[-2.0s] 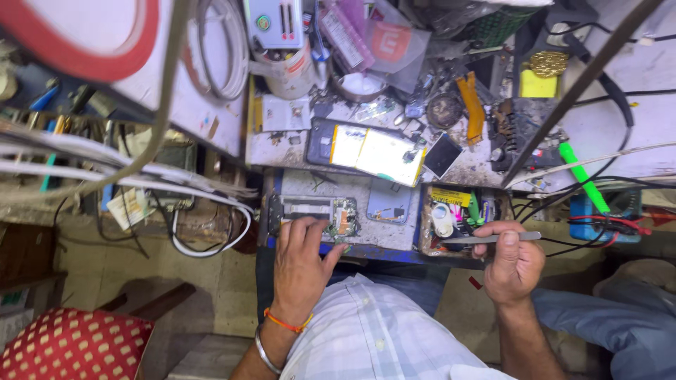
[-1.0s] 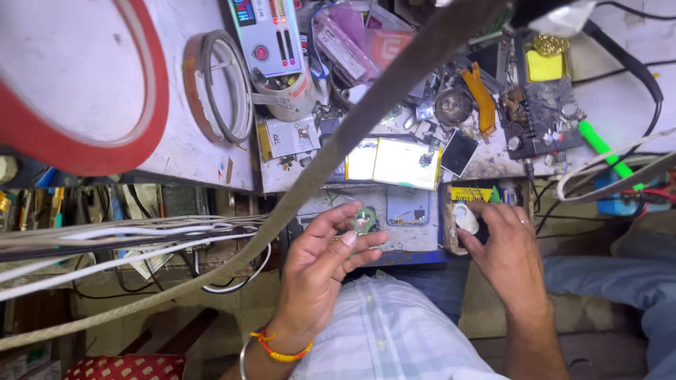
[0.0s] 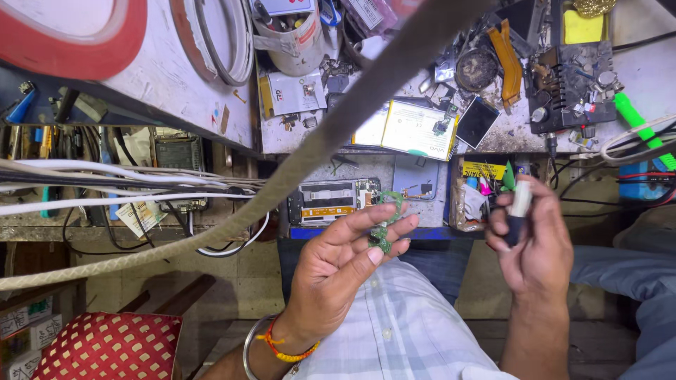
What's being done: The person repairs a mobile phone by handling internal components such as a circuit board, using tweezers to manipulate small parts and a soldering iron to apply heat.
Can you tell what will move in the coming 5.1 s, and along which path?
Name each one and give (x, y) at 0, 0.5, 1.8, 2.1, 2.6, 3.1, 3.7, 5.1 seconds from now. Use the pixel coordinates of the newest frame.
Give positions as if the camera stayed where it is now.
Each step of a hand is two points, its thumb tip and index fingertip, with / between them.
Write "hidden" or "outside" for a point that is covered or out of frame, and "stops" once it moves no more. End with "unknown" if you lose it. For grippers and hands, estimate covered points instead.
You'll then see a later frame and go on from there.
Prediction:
small green circuit board: (384, 218) (382, 221) (350, 251) (357, 253) (357, 250) (360, 251) (367, 258) (376, 253)
white and black magnifier loupe: (518, 209) (430, 308) (444, 370) (446, 372) (453, 371) (442, 370) (445, 373) (451, 371)
left hand: (378, 251)/(390, 209) (384, 270)/(381, 222) (368, 314)/(343, 275) (367, 316)/(343, 276) (365, 315)/(344, 275) (365, 314)/(344, 281) (371, 318)/(352, 290) (374, 305)/(367, 281)
right hand: (537, 205)/(531, 182) (429, 322)/(471, 286) (495, 365)/(457, 321) (494, 374)/(464, 329) (503, 363)/(470, 321) (493, 368)/(463, 326) (499, 371)/(467, 330) (515, 355)/(474, 322)

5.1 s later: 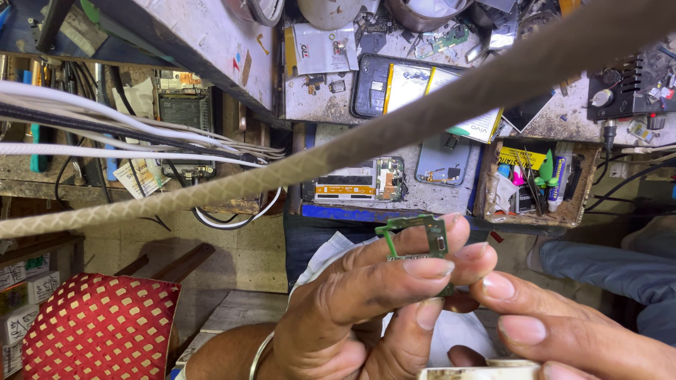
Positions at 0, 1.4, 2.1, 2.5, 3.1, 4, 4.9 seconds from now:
small green circuit board: (435, 241) (438, 228) (349, 209) (364, 208) (404, 221) (448, 212) (410, 228)
white and black magnifier loupe: (484, 373) (489, 366) (550, 199) (534, 186) (532, 192) stops
left hand: (424, 303)/(427, 277) (425, 300)/(429, 256) (353, 226)/(354, 192) (366, 228)/(371, 194) (382, 249)/(401, 238) (368, 207)/(369, 175) (400, 237)/(404, 204)
right hand: (561, 363)/(517, 323) (581, 358)/(534, 322) (535, 204)/(569, 191) (540, 185)/(568, 170) (427, 238)/(432, 208) (459, 236)/(465, 222) (422, 252)/(429, 221)

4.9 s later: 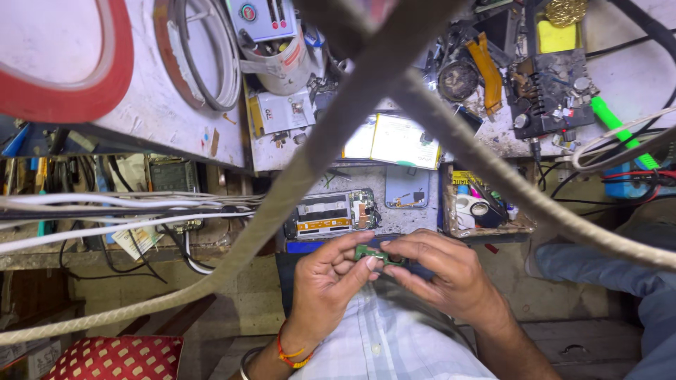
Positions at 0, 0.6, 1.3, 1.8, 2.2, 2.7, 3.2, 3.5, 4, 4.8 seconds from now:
small green circuit board: (377, 255) (383, 265) (380, 265) (387, 250) (429, 221) (375, 251) (381, 269) (430, 223) (392, 255) hidden
left hand: (371, 264)/(371, 233) (375, 278)/(377, 249) (373, 281)/(375, 250) (371, 270)/(363, 231) (352, 261)/(351, 247) (364, 266)/(346, 233) (362, 273)/(361, 263) (356, 260)/(356, 253) (376, 263)/(380, 248) (363, 264)/(359, 244)
right hand: (390, 276)/(390, 247) (398, 276)/(400, 251) (395, 275)/(396, 251) (401, 264)/(403, 241) (441, 242)/(454, 222) (387, 265)/(390, 239) (394, 280)/(395, 267) (438, 220)/(441, 210) (404, 249)/(405, 228) (397, 253)/(395, 233)

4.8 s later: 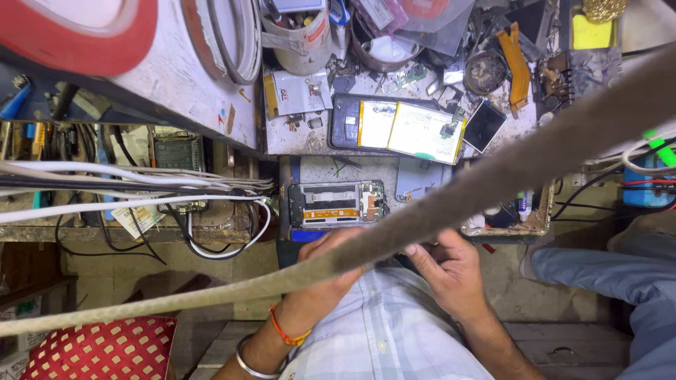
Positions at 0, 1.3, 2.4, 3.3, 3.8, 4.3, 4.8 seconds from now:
small green circuit board: hidden hidden (385, 228) (399, 233) (383, 256) hidden hidden
opened phone with orange flex cable: (336, 203) (318, 201) (341, 244) (371, 260) (370, 256) (374, 262) (379, 269)
left hand: (372, 259)/(369, 239) (292, 243)/(287, 231) (347, 233)/(346, 227) (381, 270)/(378, 253) (363, 251)/(374, 236) (355, 266)/(377, 250) (389, 289)/(383, 257)
right hand: (406, 251)/(406, 230) (333, 227)/(316, 201) (387, 243)/(399, 233) (413, 242)/(421, 227) (393, 271)/(393, 258) (391, 271)/(398, 256) (394, 278)/(403, 262)

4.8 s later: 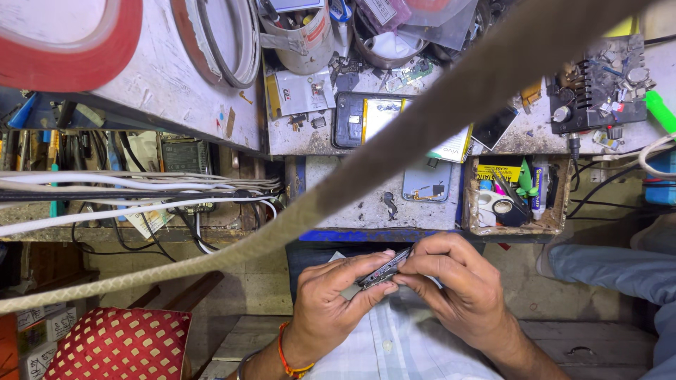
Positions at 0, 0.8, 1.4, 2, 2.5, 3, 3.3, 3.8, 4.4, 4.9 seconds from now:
opened phone with orange flex cable: (383, 269) (385, 274) (371, 265) (373, 268) (324, 296) (271, 315) (297, 314) (298, 244) (283, 244) (378, 283)
white charging cable: (181, 196) (181, 196) (181, 196) (181, 196) (181, 196) (188, 201) (245, 205) (360, 233) (429, 231) (372, 254)
left hand: (393, 290)/(387, 257) (387, 284)/(384, 261) (390, 293)/(386, 276) (397, 302)/(388, 284) (339, 296)/(326, 286) (279, 315)/(267, 309) (305, 317)/(292, 308) (311, 246)/(303, 234) (294, 242)/(287, 231) (386, 288)/(381, 270)
right hand: (399, 279)/(407, 263) (399, 277)/(408, 253) (404, 289)/(406, 274) (403, 298)/(405, 281) (382, 254)/(379, 238) (217, 218)/(217, 202) (284, 243)/(284, 240) (434, 267)/(429, 269) (578, 246)/(573, 227) (427, 279)/(428, 269)

